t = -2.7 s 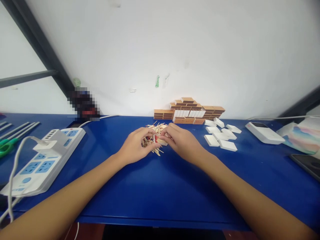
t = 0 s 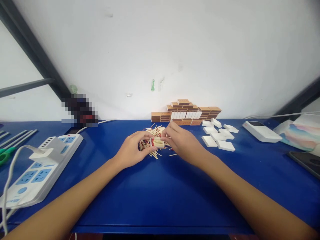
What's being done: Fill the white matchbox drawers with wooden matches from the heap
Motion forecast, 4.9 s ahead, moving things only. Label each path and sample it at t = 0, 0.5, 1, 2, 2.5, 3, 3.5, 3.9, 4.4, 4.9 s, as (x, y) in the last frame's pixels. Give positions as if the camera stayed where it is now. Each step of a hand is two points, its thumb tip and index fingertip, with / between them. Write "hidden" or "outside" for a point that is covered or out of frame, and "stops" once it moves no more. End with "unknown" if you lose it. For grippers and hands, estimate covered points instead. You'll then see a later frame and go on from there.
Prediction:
white matchbox drawer: (158, 142) (157, 142) (154, 137) (158, 140) (155, 135) (148, 130) (148, 131) (148, 131) (158, 142) (148, 132)
left hand: (156, 148)/(152, 138) (157, 149)/(155, 138) (154, 143)/(149, 134) (157, 147)/(152, 137) (154, 141)/(150, 132) (147, 135)/(143, 129) (147, 135)/(144, 129) (148, 136)/(145, 130) (156, 147)/(154, 137) (148, 136)/(144, 130)
right hand: (164, 137)/(164, 139) (161, 142)/(160, 143) (165, 141)/(168, 142) (164, 130)/(163, 131) (165, 131)/(165, 133) (159, 147)/(163, 149) (163, 149)/(165, 150) (164, 148)/(165, 151) (163, 137)/(164, 138) (165, 138)/(165, 140)

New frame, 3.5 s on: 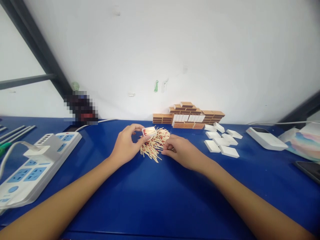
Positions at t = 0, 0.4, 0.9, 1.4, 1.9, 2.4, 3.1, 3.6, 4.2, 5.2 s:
white matchbox drawer: (150, 131) (149, 132) (160, 143) (149, 132) (150, 133) (150, 134) (158, 143) (159, 143) (160, 145) (159, 141)
left hand: (148, 136)/(145, 129) (149, 137)/(146, 130) (157, 149)/(155, 139) (149, 137)/(146, 130) (149, 138)/(146, 131) (150, 138)/(146, 131) (157, 149)/(155, 138) (158, 150)/(156, 138) (159, 150)/(156, 139) (159, 147)/(154, 136)
right hand: (164, 151)/(166, 153) (164, 150)/(166, 153) (165, 139)/(165, 140) (166, 140)/(166, 142) (160, 147)/(162, 147) (166, 142)/(169, 145) (162, 142)/(164, 144) (163, 137)/(167, 142) (160, 134)/(165, 140) (167, 139)/(167, 140)

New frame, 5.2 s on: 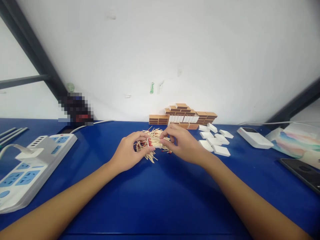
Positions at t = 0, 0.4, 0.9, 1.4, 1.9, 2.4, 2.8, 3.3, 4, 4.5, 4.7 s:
white matchbox drawer: (155, 142) (156, 145) (157, 146) (150, 137) (150, 138) (150, 138) (150, 137) (150, 138) (151, 138) (158, 149) (159, 150)
small bunch of red-tipped matches: hidden hidden hidden hidden (173, 150) (175, 151) (173, 151) (172, 153) (172, 152) (160, 145) (159, 148)
left hand: (155, 148)/(150, 137) (155, 151)/(152, 140) (155, 152)/(152, 141) (149, 141)/(145, 133) (150, 143)/(146, 134) (150, 143)/(146, 134) (150, 143)/(146, 135) (150, 144)/(146, 134) (151, 145)/(146, 136) (157, 154)/(154, 143) (157, 156)/(155, 144)
right hand: (163, 140)/(163, 141) (161, 144)/(161, 146) (159, 143)/(161, 144) (175, 151)/(174, 148) (175, 152)/(177, 152) (185, 156)/(187, 155) (178, 155)/(182, 155) (174, 155)/(178, 155) (174, 154)/(180, 154) (164, 148)/(169, 148) (163, 151)/(166, 152)

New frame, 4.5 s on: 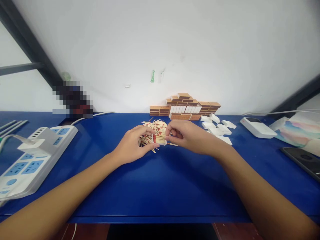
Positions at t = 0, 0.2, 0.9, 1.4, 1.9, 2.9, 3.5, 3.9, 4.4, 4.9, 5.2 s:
white matchbox drawer: (159, 139) (160, 140) (160, 140) (160, 141) (160, 142) (160, 140) (157, 133) (155, 130) (152, 129) (158, 136) (158, 136)
red-tipped wooden match: (173, 145) (173, 145) (173, 145) (173, 145) (173, 145) (173, 145) (173, 145) (173, 145) (171, 144) (161, 132) (159, 135)
left hand: (158, 145)/(155, 134) (159, 147)/(156, 135) (159, 146)/(157, 136) (159, 147)/(158, 136) (160, 149)/(158, 139) (159, 146)/(156, 135) (156, 139)/(151, 128) (154, 136)/(150, 126) (152, 134)/(147, 126) (156, 142)/(152, 132) (157, 142)/(153, 132)
right hand: (166, 138)/(170, 139) (164, 141)/(167, 142) (163, 139)/(164, 141) (163, 139)/(163, 142) (162, 141)/(159, 149) (163, 126)/(164, 128) (162, 123)/(162, 123) (161, 125)/(160, 126) (173, 145)/(174, 146) (165, 132)/(166, 134) (163, 136)/(163, 138)

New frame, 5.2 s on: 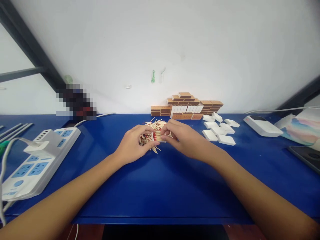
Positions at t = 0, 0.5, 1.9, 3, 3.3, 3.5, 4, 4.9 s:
white matchbox drawer: (159, 136) (154, 128) (154, 131) stops
small bunch of red-tipped matches: hidden hidden (175, 139) (175, 144) stops
left hand: (158, 142)/(154, 132) (155, 135)/(149, 126) stops
right hand: (165, 136)/(165, 138) (172, 129)/(173, 132) (180, 136)/(181, 139) (173, 137)/(177, 139) (173, 143)/(177, 144) (172, 143)/(177, 145) (177, 146)/(182, 147) (178, 149)/(178, 150)

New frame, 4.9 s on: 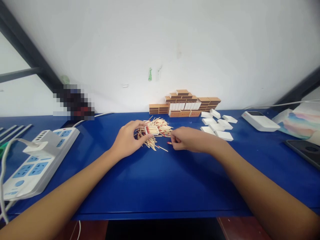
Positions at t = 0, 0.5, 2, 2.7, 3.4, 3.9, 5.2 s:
white matchbox drawer: (152, 130) (157, 136) (159, 136) (158, 135) (158, 135) (152, 127) (143, 119)
brown matchbox sleeve: (214, 99) (214, 99) (214, 99) (214, 99) (214, 99) (214, 99) (229, 87)
small bunch of red-tipped matches: (171, 143) (159, 133) hidden hidden hidden hidden hidden
left hand: (152, 135)/(147, 127) (157, 141)/(152, 130) (158, 143)/(155, 132) (157, 141)/(153, 130) (157, 141)/(153, 130) (152, 132)/(148, 125) (143, 123)/(138, 118)
right hand: (176, 146)/(177, 147) (164, 135)/(167, 135) (161, 132)/(164, 133) (162, 132)/(164, 134) (164, 132)/(164, 134) (163, 129)/(162, 129) (226, 82)/(226, 92)

